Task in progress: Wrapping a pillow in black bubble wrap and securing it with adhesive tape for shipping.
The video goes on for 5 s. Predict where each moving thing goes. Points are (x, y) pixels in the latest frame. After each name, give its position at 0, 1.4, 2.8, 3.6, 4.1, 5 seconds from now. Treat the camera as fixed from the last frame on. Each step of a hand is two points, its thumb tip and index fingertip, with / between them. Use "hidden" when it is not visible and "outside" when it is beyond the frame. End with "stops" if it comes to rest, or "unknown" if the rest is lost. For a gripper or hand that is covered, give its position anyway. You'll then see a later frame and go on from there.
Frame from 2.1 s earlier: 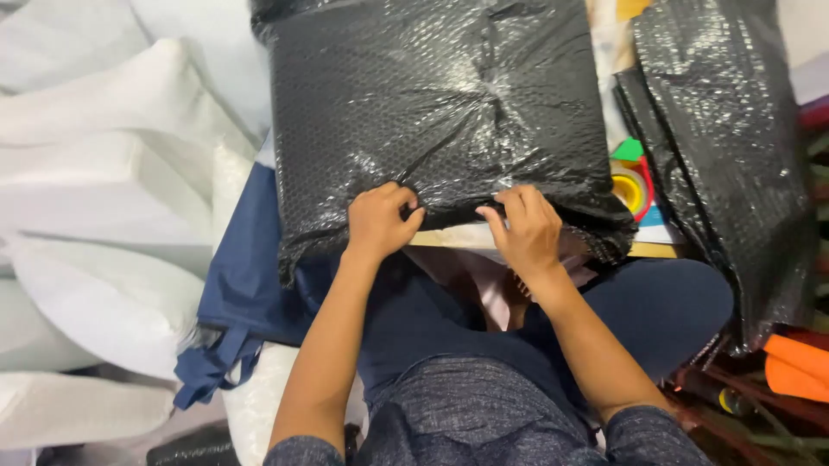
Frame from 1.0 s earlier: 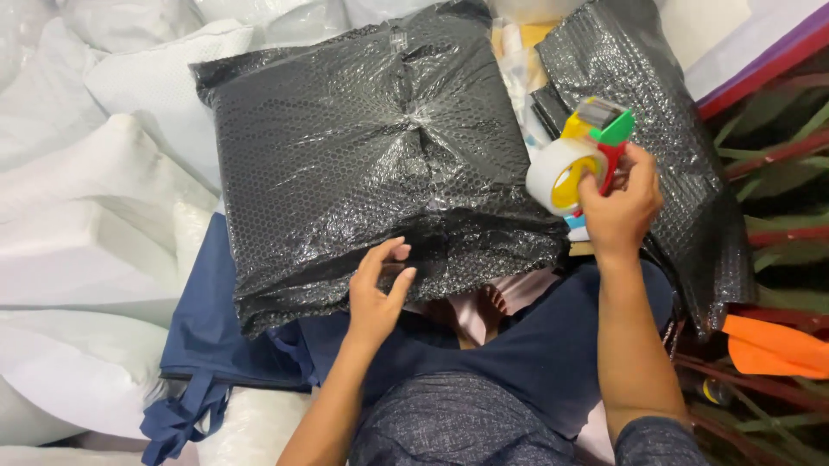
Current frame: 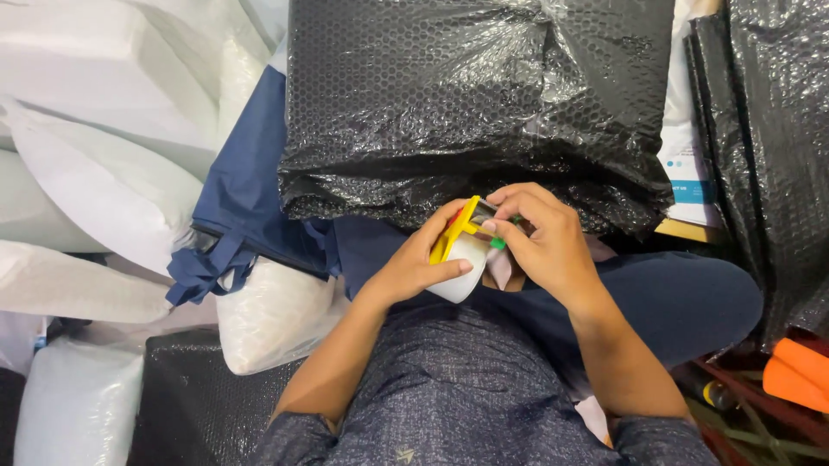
red, yellow and green tape dispenser: (462, 252) (447, 257) (443, 257) (457, 250) (473, 248) (739, 148)
left hand: (474, 272)/(468, 202) (463, 236)/(472, 217) (460, 243)/(463, 229) (472, 255)/(465, 228) (454, 232)/(481, 218) (517, 233)/(547, 202)
right hand: (487, 225)/(496, 225) (495, 213)/(497, 222) (481, 222)/(481, 229) (478, 237)/(484, 242) (510, 255)/(504, 249) (737, 163)/(738, 162)

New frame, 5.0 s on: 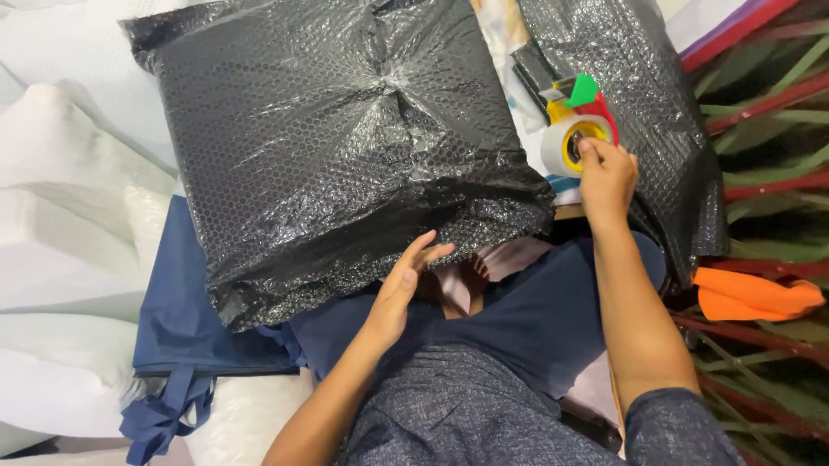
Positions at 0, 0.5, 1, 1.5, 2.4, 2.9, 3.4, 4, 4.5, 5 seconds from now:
red, yellow and green tape dispenser: (578, 133) (559, 146) (550, 139) stops
piece of clear tape: hidden hidden hidden (418, 237) (381, 280) (388, 264) (385, 268) (383, 265) (381, 269) (419, 244)
left hand: (409, 268)/(432, 231) (372, 292)/(385, 266) (441, 266)/(432, 235) (418, 236)/(419, 232) (368, 276)/(340, 209) (379, 267)/(366, 233) (383, 263)/(383, 255) (382, 270)/(355, 235) (380, 270)/(372, 260) (371, 264)/(376, 245)
right hand: (582, 145)/(582, 143) (569, 150)/(567, 147) (493, 189)/(505, 168) (406, 231)/(415, 197) (421, 247)/(392, 268) (400, 262)/(402, 264) (386, 263)/(384, 257) (386, 276)/(392, 274) (380, 277)/(384, 276) (413, 262)/(421, 243)

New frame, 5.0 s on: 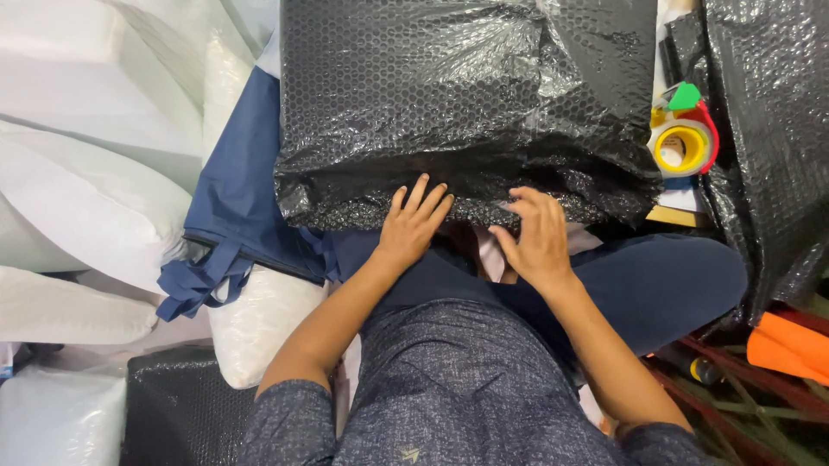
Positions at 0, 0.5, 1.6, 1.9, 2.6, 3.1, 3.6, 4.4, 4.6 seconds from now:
pillow wrapped in black bubble wrap: (468, 41) (468, 41) (464, 33) (463, 31) (459, 26) (456, 24) stops
piece of clear tape: (504, 207) (501, 199) (499, 153) (500, 155) hidden hidden hidden (476, 176) (462, 149)
left hand: (437, 213)/(451, 196) (448, 206)/(454, 201) (450, 167)/(451, 159) (443, 160)/(444, 155) (439, 146)/(442, 138) (449, 138)/(441, 137) (446, 130)/(436, 129) stops
right hand: (489, 224)/(509, 206) (490, 216)/(488, 213) (505, 158)/(512, 152) (505, 156)/(511, 153) (500, 133)/(509, 118) (503, 133)/(513, 106) (501, 138)/(517, 107) (461, 181)/(474, 173) (468, 157)/(476, 156)

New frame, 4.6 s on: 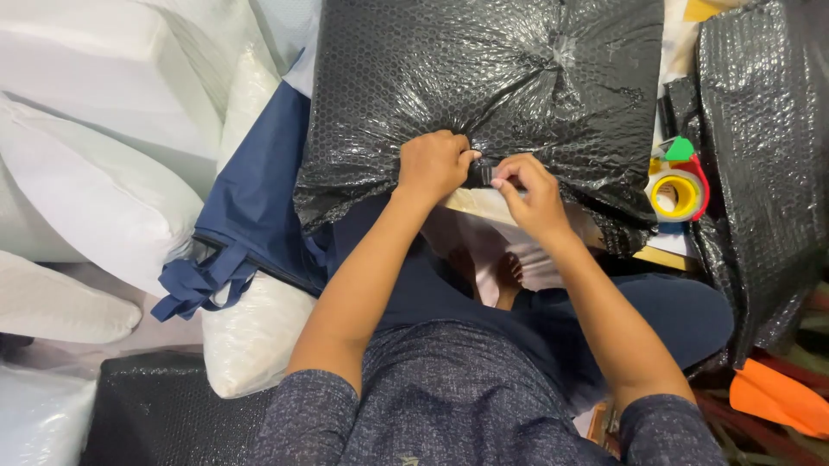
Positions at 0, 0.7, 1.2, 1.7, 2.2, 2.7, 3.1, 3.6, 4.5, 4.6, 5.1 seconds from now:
pillow wrapped in black bubble wrap: (491, 58) (482, 61) (481, 61) (480, 64) (478, 64) (472, 65) (475, 62) (474, 63) (475, 54) (477, 55) (480, 59)
piece of clear tape: (487, 173) (489, 157) (481, 162) (475, 162) (483, 158) (476, 160) stops
right hand: (492, 181)/(500, 181) (504, 159)/(500, 154) (494, 174)/(489, 168) (488, 179)/(480, 176) (503, 155)/(494, 149) (489, 171)/(481, 166) (490, 161)/(483, 151) (491, 158)/(485, 153) (492, 166)/(486, 165) (489, 166)/(484, 163) (490, 160)/(485, 153)

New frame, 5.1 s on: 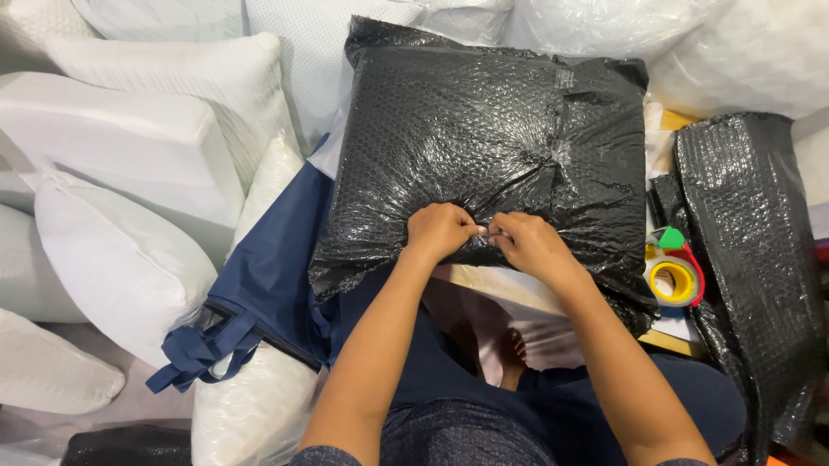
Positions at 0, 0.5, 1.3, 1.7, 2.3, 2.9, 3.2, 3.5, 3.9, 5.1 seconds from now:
pillow wrapped in black bubble wrap: (490, 153) (492, 153) (495, 152) (497, 150) (499, 147) (504, 150) (507, 144) (504, 151) (516, 163) (522, 173)
piece of clear tape: (484, 236) (487, 233) (489, 229) (495, 233) (498, 235) (505, 235) (504, 231) (507, 236) (509, 246) (509, 246)
left hand: (476, 230)/(472, 233) (476, 231)/(472, 234) (475, 228)/(472, 235) (490, 238)/(471, 233) (482, 227)/(470, 232) (484, 229)/(473, 234) (488, 220)/(474, 230) (494, 236)/(471, 232) (485, 241)/(462, 236) (554, 280)/(548, 272)
right hand: (499, 239)/(494, 233) (498, 240)/(497, 232) (498, 236)/(508, 222) (501, 234)/(511, 222) (509, 232)/(527, 227) (524, 228)/(531, 231) (514, 226)/(529, 228) (521, 232)/(524, 234) (619, 324)/(631, 308) (617, 266)/(613, 276)

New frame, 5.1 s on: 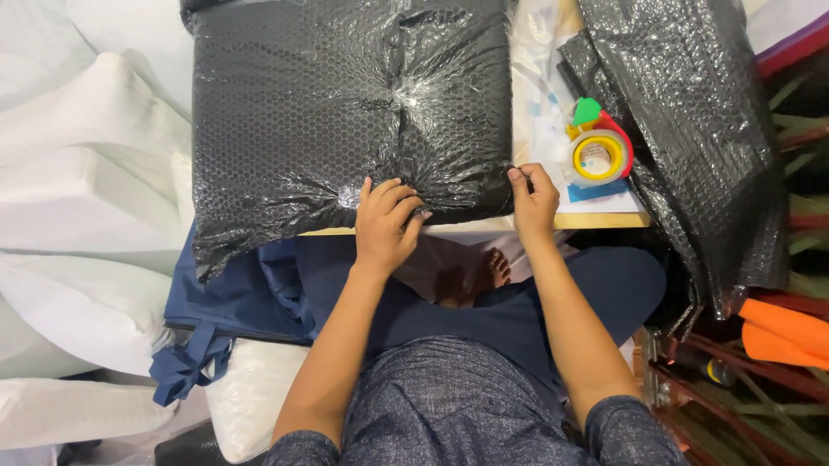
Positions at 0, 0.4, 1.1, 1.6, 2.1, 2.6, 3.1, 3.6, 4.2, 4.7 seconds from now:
red, yellow and green tape dispenser: (597, 150) (597, 150) (593, 150) (550, 176) (419, 258) (418, 286) (421, 293) (421, 297) (412, 301) (412, 293)
left hand: (429, 211)/(422, 205) (419, 209)/(416, 204) (423, 232)/(421, 216) (420, 253)/(414, 223) (429, 278)/(400, 221) (426, 301)/(413, 243) (422, 272)/(424, 251) (419, 275)/(421, 259) (417, 290)/(421, 262) (418, 279)/(419, 260)
right hand: (512, 168)/(514, 179) (500, 171)/(509, 179) (616, 136)/(616, 133) (564, 176)/(586, 160) (450, 251)/(465, 213) (425, 260)/(431, 259) (433, 262)/(443, 266) (448, 256)/(452, 262) (429, 277)/(437, 281) (438, 260)/(444, 267)

